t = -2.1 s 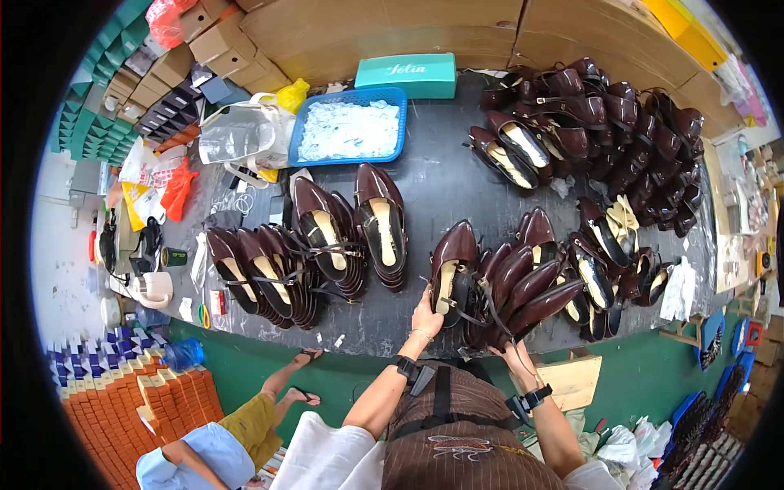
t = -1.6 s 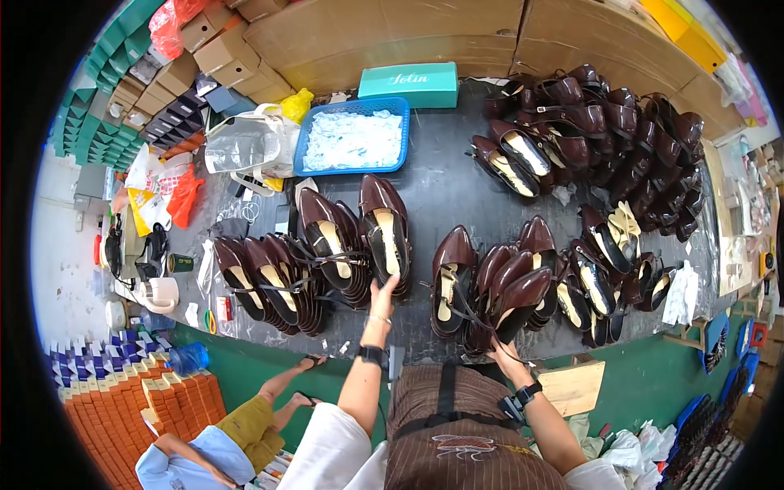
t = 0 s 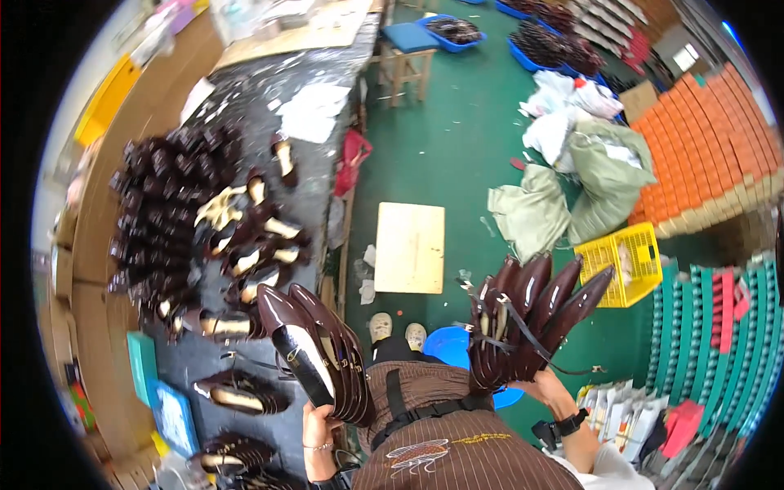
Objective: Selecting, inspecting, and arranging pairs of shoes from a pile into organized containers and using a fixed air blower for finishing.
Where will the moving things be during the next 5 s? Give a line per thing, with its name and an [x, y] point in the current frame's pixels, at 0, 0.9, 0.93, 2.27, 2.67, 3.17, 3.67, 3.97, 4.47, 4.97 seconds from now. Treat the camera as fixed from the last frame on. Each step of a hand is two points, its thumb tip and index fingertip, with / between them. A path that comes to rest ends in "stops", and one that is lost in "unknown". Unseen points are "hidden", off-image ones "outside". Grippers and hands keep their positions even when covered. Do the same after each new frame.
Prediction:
large nested stack of burgundy shoes: [527, 321] [612, 271] [617, 263] [524, 21] outside outside outside outside stops
small nested stack of burgundy shoes: [316, 353] [482, 177] [485, 176] [437, 12] outside outside [345, 0] [346, 4] outside outside
left hand: [328, 407]/[331, 391] [471, 222]/[475, 228] [473, 219]/[476, 226] [443, 27]/[446, 34] [416, 5]/[414, 8] outside [357, 7]/[354, 10] [362, 10]/[359, 15] outside outside
right hand: [518, 370]/[510, 354] [583, 232]/[561, 229] [584, 226]/[562, 224] [531, 28]/[517, 28] outside/[484, 3] outside outside outside stops

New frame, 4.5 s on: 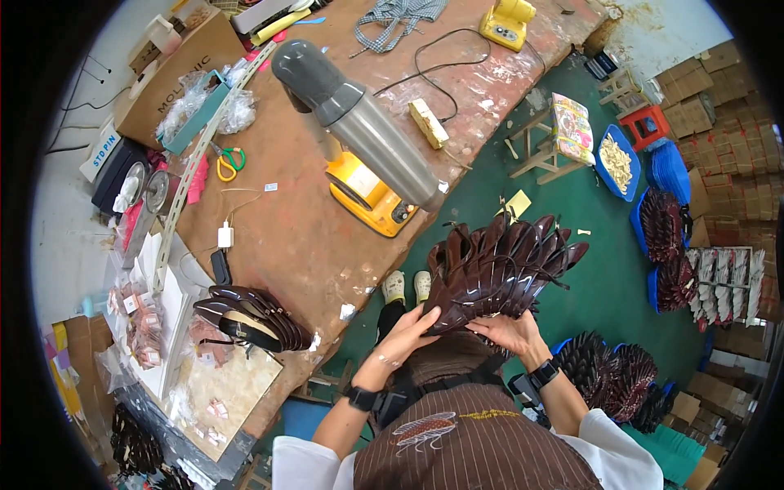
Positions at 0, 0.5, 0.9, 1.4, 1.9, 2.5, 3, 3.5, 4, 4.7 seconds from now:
large nested stack of burgundy shoes: [500, 272] [515, 256] [496, 246] [501, 234] [495, 233] [473, 239] [450, 245] [430, 251] [409, 262] [453, 249]
left hand: [430, 313]/[430, 303] [461, 292]/[445, 271] [449, 284]/[433, 274] [447, 277]/[432, 263] [446, 274]/[430, 261] [431, 278]/[415, 271] [411, 287]/[398, 288] [400, 305]/[385, 309] [382, 320]/[371, 327] [412, 297]/[393, 288]
right hand: [510, 289]/[475, 292] [521, 276]/[492, 272] [509, 268]/[480, 267] [516, 258]/[487, 256] [514, 256]/[487, 256] [500, 252]/[466, 256] [482, 252]/[450, 259] [463, 258]/[431, 266] [443, 269]/[415, 283] [476, 260]/[445, 269]

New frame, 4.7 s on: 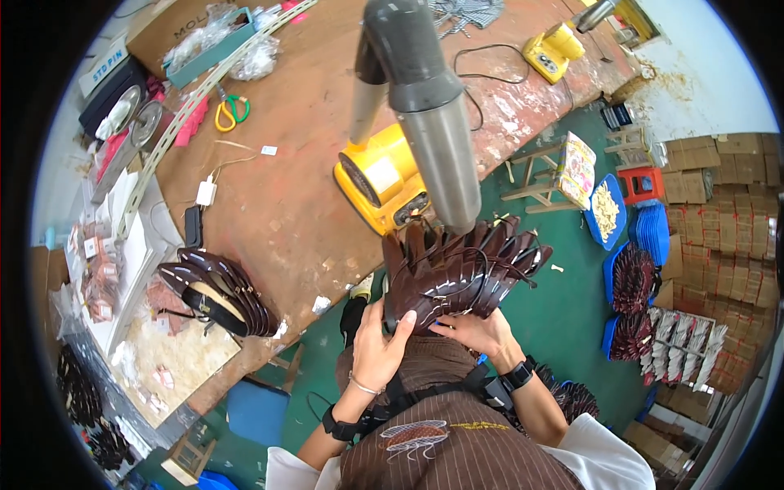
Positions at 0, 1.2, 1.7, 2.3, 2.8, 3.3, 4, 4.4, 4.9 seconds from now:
large nested stack of burgundy shoes: [459, 272] [465, 266] [432, 267] [401, 273] [449, 261] [493, 267] [469, 276] [427, 282] [416, 297]
left hand: [411, 314]/[387, 297] [415, 316]/[391, 302] [387, 327]/[363, 315] [357, 338]/[339, 334] [395, 309]/[374, 302] [430, 301]/[411, 294] [403, 332]/[383, 313] [352, 327]/[340, 303] [400, 272]/[402, 279]
right hand: [476, 286]/[443, 288] [478, 286]/[444, 285] [450, 285]/[416, 292] [422, 289]/[388, 299] [462, 280]/[427, 284] [498, 287]/[461, 284] [473, 307]/[441, 305] [436, 307]/[409, 308] [417, 369]/[407, 355]

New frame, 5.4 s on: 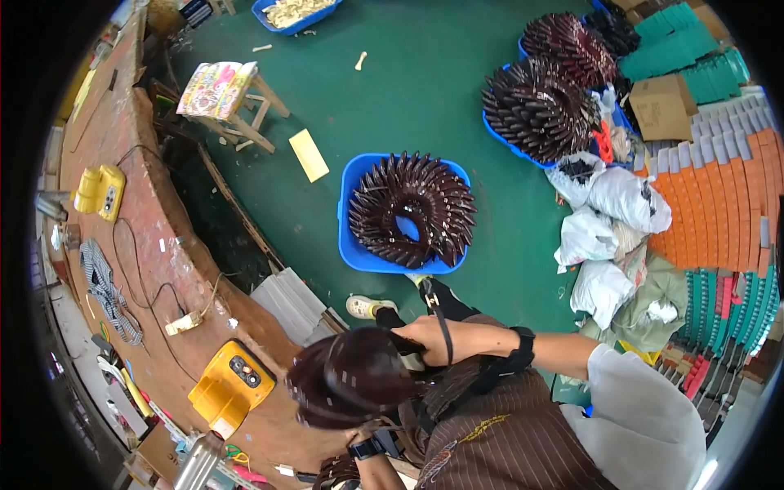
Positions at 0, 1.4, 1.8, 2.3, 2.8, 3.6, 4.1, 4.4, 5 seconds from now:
large nested stack of burgundy shoes: [353, 377] [408, 353] [407, 296] [419, 265] [412, 249] [412, 243] hidden hidden hidden
left hand: [317, 364]/[364, 341] [364, 414]/[365, 373] [377, 315]/[382, 314] [392, 269]/[393, 261] [402, 240]/[399, 244] [410, 283]/[398, 270] [415, 385]/[416, 381] [425, 423]/[425, 416] [400, 453]/[398, 444]
right hand: [424, 357]/[392, 347] [433, 294]/[406, 317] [437, 276]/[432, 295] [443, 259]/[443, 268] [440, 251]/[443, 253] [455, 284]/[453, 282] [414, 291]/[423, 290] [354, 424]/[357, 405] [348, 448]/[344, 445]

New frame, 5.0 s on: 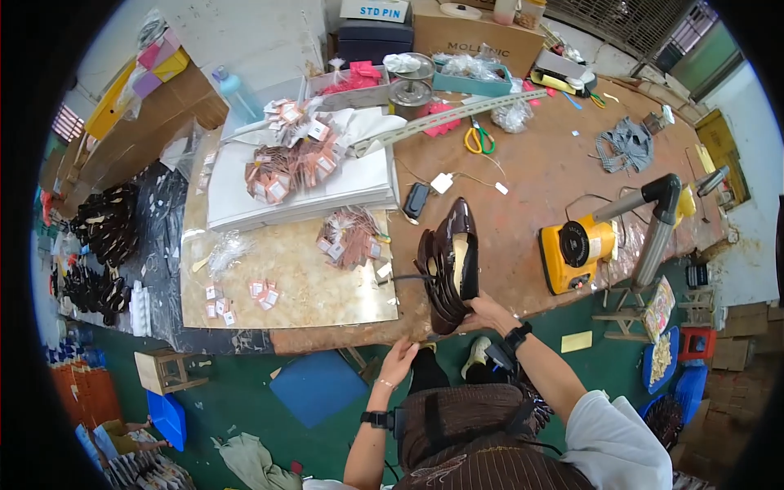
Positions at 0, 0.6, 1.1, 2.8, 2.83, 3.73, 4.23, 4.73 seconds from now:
small nested stack of burgundy shoes: [450, 266] [567, 348] [627, 332] [614, 309] [614, 309] [626, 311] [634, 314] [604, 312]
left hand: [416, 347]/[405, 337] [534, 366]/[523, 341] [592, 338]/[586, 327] [572, 326]/[564, 320] [572, 327]/[564, 320] [586, 327]/[575, 325] [596, 329]/[585, 326] [564, 325]/[554, 319]
right hand: [462, 303]/[456, 293] [548, 370]/[534, 364] [602, 350]/[595, 341] [589, 332]/[581, 323] [589, 332]/[581, 323] [600, 333]/[592, 326] [607, 336]/[599, 328] [576, 332]/[568, 323]

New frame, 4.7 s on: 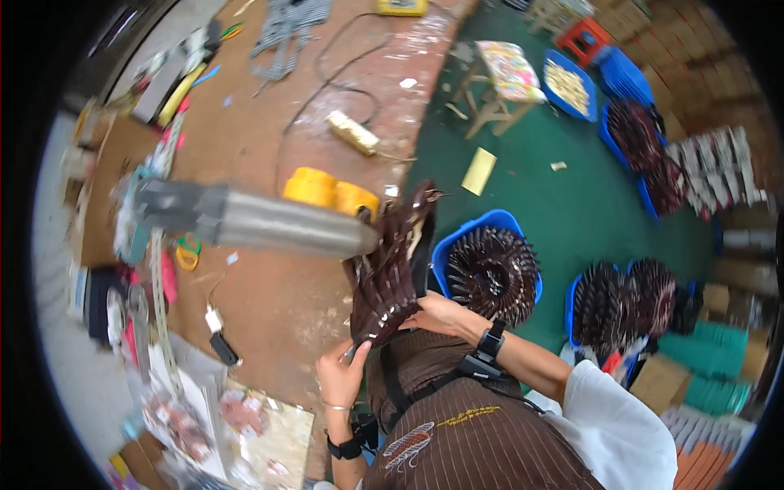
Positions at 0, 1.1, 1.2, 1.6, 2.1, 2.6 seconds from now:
small nested stack of burgundy shoes: [392, 269] [507, 236] [496, 230] [466, 255] stops
left hand: [366, 344]/[356, 343] [472, 297]/[473, 281] [473, 287]/[471, 271] [477, 292]/[477, 280] [462, 261]/[454, 241] [466, 369]/[460, 348]
right hand: [402, 298]/[387, 296] [509, 259]/[506, 253] [498, 253]/[495, 249] [477, 277]/[473, 274] [480, 269]/[477, 269] [495, 355]/[491, 357]

